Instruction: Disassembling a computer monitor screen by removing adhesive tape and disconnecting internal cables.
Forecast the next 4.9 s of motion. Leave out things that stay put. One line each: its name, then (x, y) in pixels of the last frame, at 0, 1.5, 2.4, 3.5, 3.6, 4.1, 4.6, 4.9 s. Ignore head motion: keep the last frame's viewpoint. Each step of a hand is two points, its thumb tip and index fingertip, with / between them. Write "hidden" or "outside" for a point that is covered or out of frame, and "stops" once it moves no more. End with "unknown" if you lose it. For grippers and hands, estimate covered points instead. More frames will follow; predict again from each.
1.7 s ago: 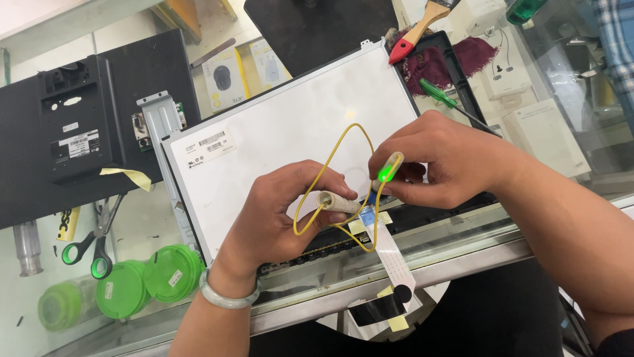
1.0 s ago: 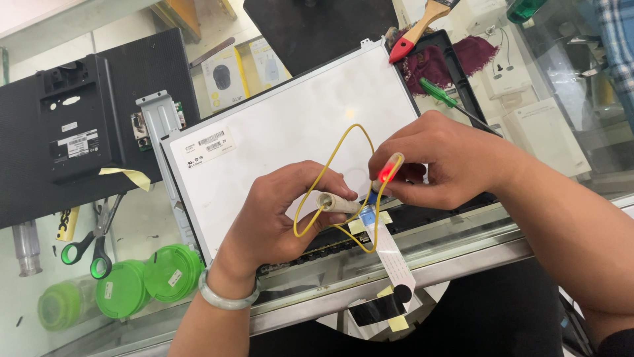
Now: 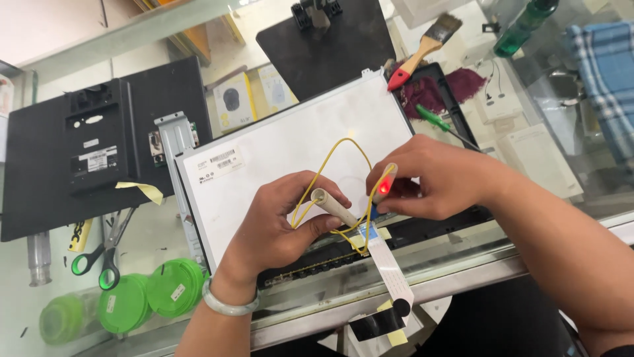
white test probe with yellow wire: (335, 208) (328, 189) (325, 185) (328, 190) stops
blue-tipped LED test probe: (382, 188) (376, 174) (375, 173) (374, 178) (375, 178) stops
left hand: (342, 218)/(340, 203) (331, 196)/(328, 178) (328, 192)/(323, 176) (331, 197)/(328, 180) stops
right hand: (379, 205)/(373, 202) (370, 178)/(385, 181) (370, 175)/(376, 177) (369, 179)/(375, 183) (370, 180)/(376, 186) (371, 188)/(379, 193) (372, 192)/(376, 191) (371, 182)/(371, 186)

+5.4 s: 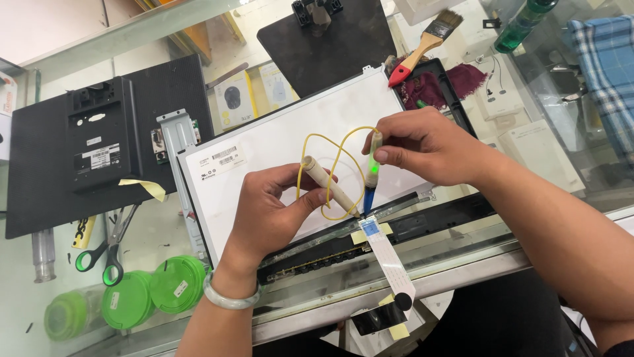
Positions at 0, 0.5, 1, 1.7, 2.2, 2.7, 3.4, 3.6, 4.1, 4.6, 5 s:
blue-tipped LED test probe: (372, 172) (372, 171) (372, 171) (372, 171) (373, 175) (377, 183) (378, 184) (381, 184) (378, 175) stops
left hand: (331, 192)/(329, 176) (331, 193)/(329, 174) (332, 194)/(330, 177) (332, 194)/(328, 180) (334, 194)/(329, 189) (332, 192)/(331, 187) (332, 192)/(327, 188) (331, 192)/(326, 186) (335, 193)/(331, 187) (337, 194)/(324, 197) (336, 193)/(326, 195)
right hand: (373, 147)/(374, 158) (372, 146)/(374, 161) (372, 148)/(373, 159) (372, 150)/(374, 158) (375, 156)/(376, 161) (379, 166)/(377, 168) (378, 168)/(382, 169) (379, 167)/(384, 167) (380, 159)/(379, 165) (380, 153)/(378, 163) (381, 154)/(381, 167)

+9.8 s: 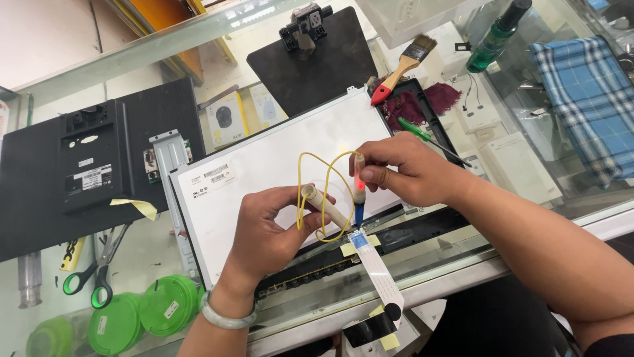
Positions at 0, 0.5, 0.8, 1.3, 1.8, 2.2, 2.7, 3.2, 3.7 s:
white test probe with yellow wire: (326, 207) (327, 209) (326, 208) (327, 208) (321, 210) (329, 214) (319, 212) (272, 158) (308, 163)
blue-tipped LED test probe: (360, 187) (359, 189) (359, 188) (361, 187) (363, 200) (361, 207) (373, 197) (366, 138) (388, 134)
left hand: (330, 216)/(325, 202) (331, 217)/(325, 202) (331, 216)/(326, 202) (332, 217)/(325, 204) (326, 219)/(317, 207) (336, 222)/(329, 209) (327, 221)/(318, 199) (259, 155)/(252, 149) (304, 162)/(294, 148)
right hand: (359, 165)/(355, 178) (360, 166)/(351, 176) (360, 165)/(355, 178) (361, 164)/(355, 176) (362, 188)/(357, 193) (359, 203)/(357, 204) (375, 191)/(370, 191) (382, 105)/(380, 117) (390, 103)/(394, 115)

